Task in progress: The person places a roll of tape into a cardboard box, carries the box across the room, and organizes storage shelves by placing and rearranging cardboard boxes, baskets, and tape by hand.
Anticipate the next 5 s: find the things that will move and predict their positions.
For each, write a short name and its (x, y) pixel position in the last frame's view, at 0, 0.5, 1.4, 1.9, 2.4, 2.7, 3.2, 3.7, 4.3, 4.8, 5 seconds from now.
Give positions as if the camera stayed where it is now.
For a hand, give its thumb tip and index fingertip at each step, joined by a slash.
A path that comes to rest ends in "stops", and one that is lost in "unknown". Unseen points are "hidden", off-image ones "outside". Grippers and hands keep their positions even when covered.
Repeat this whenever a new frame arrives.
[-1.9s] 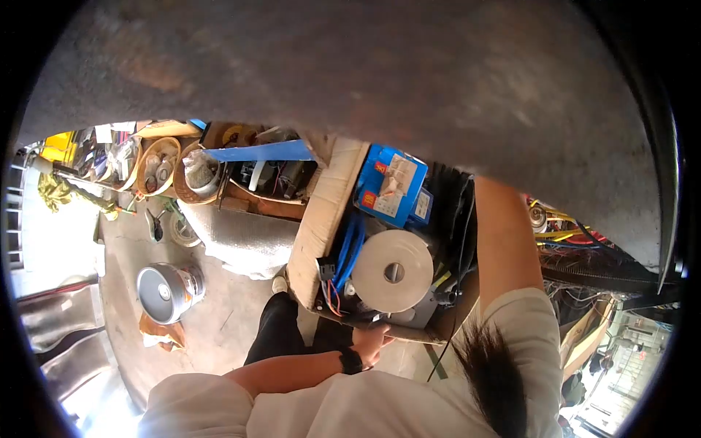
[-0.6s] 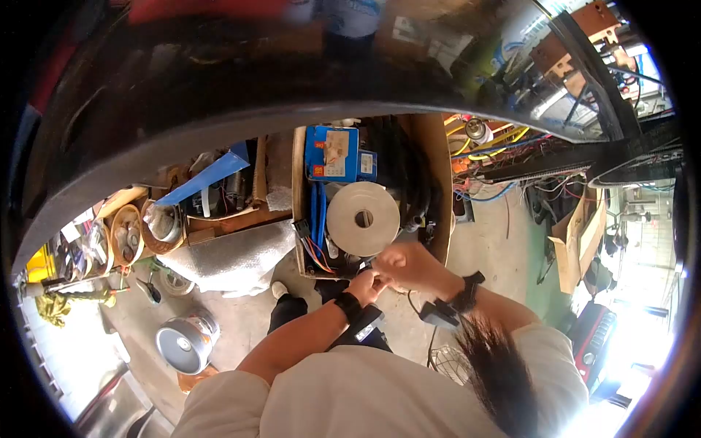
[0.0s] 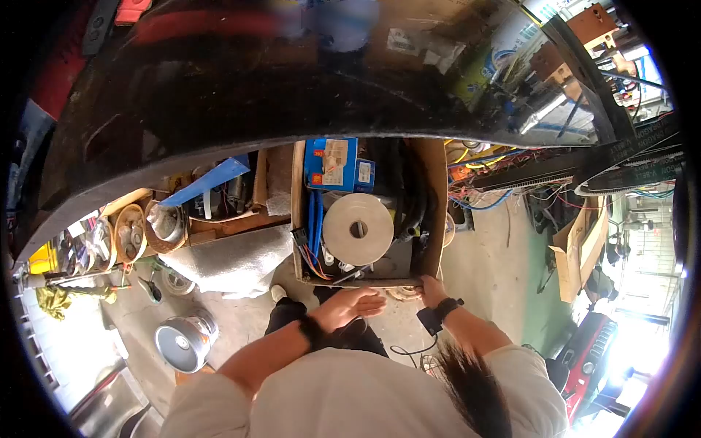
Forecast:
large cardboard box with tape roll and blue hose: (370, 208) (370, 219) (388, 208) hidden hidden hidden hidden (384, 107) (355, 75) (333, 69) (333, 69)
left hand: (367, 289)/(374, 291) (320, 274)/(295, 237) (341, 257)/(320, 225) (331, 241)/(322, 223) (324, 231)/(321, 221) (322, 222)/(320, 217) (319, 183)/(317, 185) (334, 118)/(329, 128) (333, 162)/(326, 139) (183, 316)/(175, 311) (182, 341)/(175, 341)
right hand: (422, 275)/(419, 278) (420, 282)/(423, 267) (446, 243)/(450, 240) (456, 223)/(453, 221) (448, 198)/(451, 200) (444, 206)/(440, 207) (448, 202)/(450, 203) (463, 161)/(463, 167) (403, 151)/(392, 163) (278, 129)/(285, 131) (236, 101)/(247, 102)

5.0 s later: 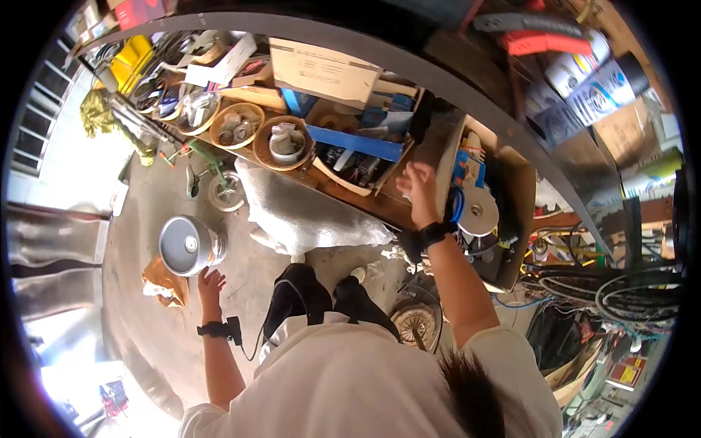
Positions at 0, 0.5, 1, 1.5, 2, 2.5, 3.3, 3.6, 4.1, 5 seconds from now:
small printed cardboard box: (324, 72) (329, 76) (325, 91) (323, 101) (354, 141) (425, 173) (475, 209) (475, 216) (470, 206) (470, 206)
blue open box with tape rolls: (361, 123) (361, 123) (361, 123) (361, 123) (361, 123) (361, 123) (361, 123) (361, 123) (361, 123) (352, 139)
left hand: (217, 272)/(209, 265) (194, 214)/(188, 205) (243, 113)/(237, 94) (277, 81)/(280, 70) (282, 138)/(295, 117) (363, 169)/(374, 151) (393, 200)/(390, 188) (329, 179)/(333, 176) (301, 132)/(298, 130) (311, 125)/(310, 126)
right hand: (409, 163)/(412, 163) (395, 59)/(386, 61) (363, 108)/(361, 103) (364, 108)/(361, 106) (399, 189)/(417, 163) (454, 236)/(465, 212) (497, 260)/(504, 240) (507, 254)/(497, 250) (499, 203)/(508, 198) (382, 166)/(384, 162)

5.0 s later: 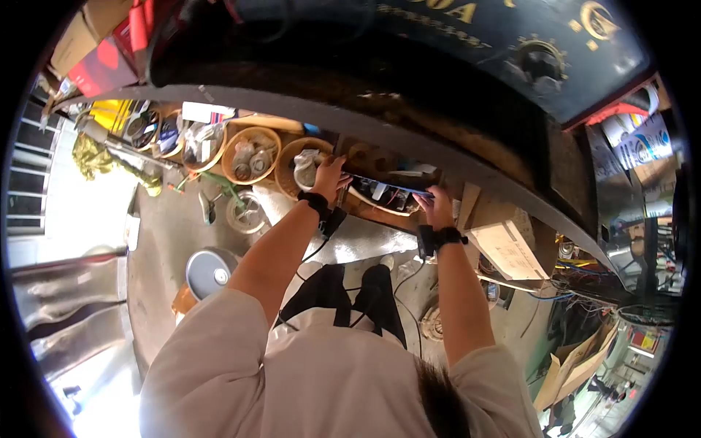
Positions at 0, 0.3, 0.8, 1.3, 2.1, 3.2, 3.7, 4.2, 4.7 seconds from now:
blue open box with tape rolls: (389, 169) (355, 172) (244, 160) (238, 153) (233, 163) (267, 155) stops
woven basket with bowl and plastic bag: (305, 168) (305, 168) (305, 168) (305, 168) (310, 173) (249, 179) (227, 146) stops
left hand: (343, 158)/(340, 156) (302, 190)/(293, 178) (215, 190)/(204, 183) (249, 191)/(242, 186) (224, 192)/(231, 190) (227, 209)/(232, 200) (236, 225)/(239, 219) (308, 192)/(307, 186) (354, 175)/(348, 168)
right hand: (423, 195)/(424, 190) (398, 223)/(405, 208) (282, 188)/(287, 184) (273, 189)/(282, 183) (313, 199)/(320, 188) (268, 198)/(273, 186) (236, 163)/(253, 158) (419, 202)/(428, 193) (408, 205)/(416, 188)

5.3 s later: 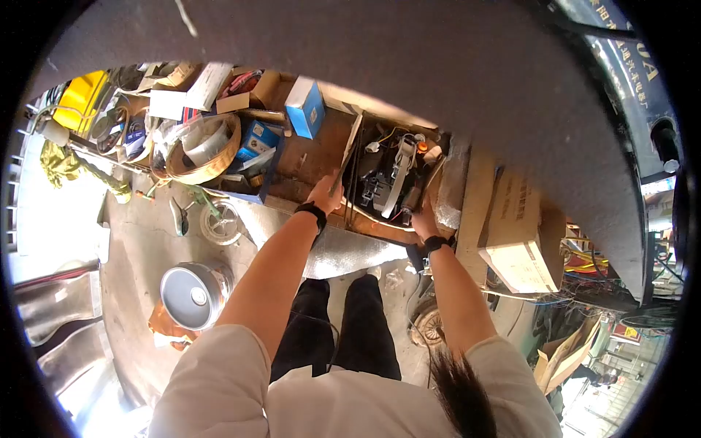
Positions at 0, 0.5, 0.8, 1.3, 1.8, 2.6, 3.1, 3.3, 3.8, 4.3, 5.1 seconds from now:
small printed cardboard box: (521, 232) (521, 232) (521, 232) (521, 232) (521, 232) (521, 232) (521, 232) (521, 232) (539, 259) (481, 239) (439, 214)
worn cardboard box of dark metal parts: (391, 173) (387, 180) (388, 186) (392, 174) (391, 168) (336, 165) (343, 161) stops
left hand: (337, 174)/(336, 194) (337, 197)/(330, 183) (343, 188)/(336, 177) (349, 183)/(344, 174) (343, 192)/(342, 181) (288, 192)/(283, 184) (404, 266)/(398, 242) (487, 266)/(476, 238) (515, 250)/(512, 233) (431, 265)/(423, 231) (392, 254)/(380, 231)
right hand: (412, 208)/(420, 190) (416, 212)/(427, 201) (428, 213)/(436, 205) (439, 145)/(432, 147) (434, 133)/(425, 135) (412, 157)/(408, 156) (529, 236)/(525, 229) (573, 262)/(579, 263) (553, 283)/(545, 274) (508, 293)/(509, 264) (462, 236)/(484, 231)

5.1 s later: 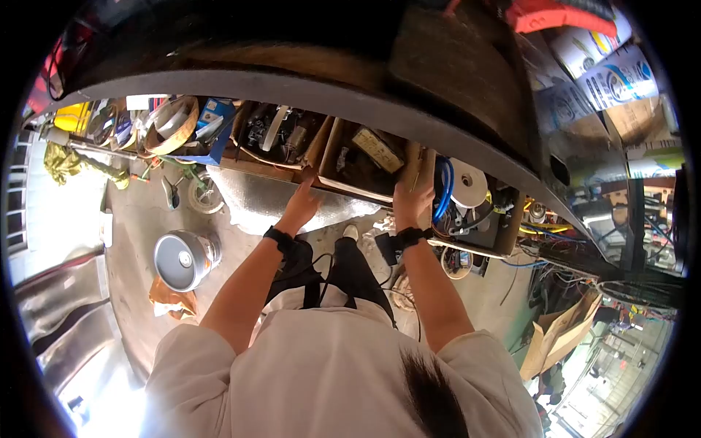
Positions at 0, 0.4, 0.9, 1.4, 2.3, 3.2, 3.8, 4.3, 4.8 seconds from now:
small printed cardboard box: (375, 161) (371, 143) stops
blue open box with tape rolls: (208, 134) (208, 134) (208, 134) (208, 134) (207, 127) (200, 132) (188, 143) (190, 193) (298, 163)
woven basket with bowl and plastic bag: (171, 125) (171, 125) (171, 125) (171, 125) (171, 126) (115, 203) (115, 249) (105, 238) (138, 209)
yellow-green rectangular block: (378, 150) (358, 144) (359, 154) (365, 114) (375, 106) stops
left hand: (318, 198)/(310, 178) (295, 228)/(290, 212) (268, 251)/(262, 238) (273, 253)/(264, 241) (155, 148)/(160, 143) (109, 240)/(106, 224) (117, 278)/(115, 266) (109, 269)/(109, 259) (132, 245)/(130, 233)
right hand: (398, 181)/(423, 176) (380, 154)/(388, 132) (378, 162)/(386, 135) (372, 129)/(377, 98) (186, 161)/(191, 154) (208, 152)/(216, 155) (200, 170)/(199, 169) (225, 219)/(223, 191) (344, 227)/(335, 205)

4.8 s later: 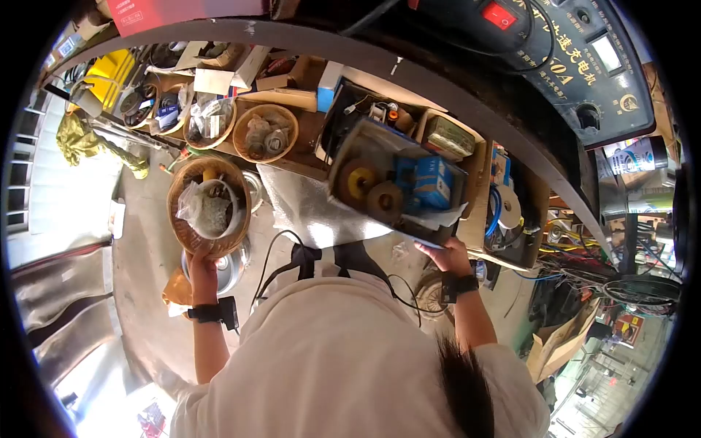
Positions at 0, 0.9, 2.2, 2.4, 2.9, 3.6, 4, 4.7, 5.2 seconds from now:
blue open box with tape rolls: (396, 182) (376, 131) (456, 149) stops
woven basket with bowl and plastic bag: (209, 206) (240, 218) (295, 206) (306, 200) (321, 199) (365, 194) (347, 198) (267, 236) (259, 316)
left hand: (204, 248)/(197, 233) (229, 262)/(222, 250) (269, 246)/(260, 226) (276, 240)/(268, 221) (289, 238)/(280, 218) (326, 225)/(310, 197) (314, 224)/(302, 198) (246, 264)/(233, 237) (259, 344)/(241, 331)
right hand: (446, 241)/(432, 223) (420, 156)/(417, 155) (494, 170)/(493, 170) (485, 170)/(491, 165) (473, 165)/(481, 165) (405, 191)/(397, 176) (389, 196)/(384, 180) (316, 226)/(312, 209) (285, 283)/(276, 274)

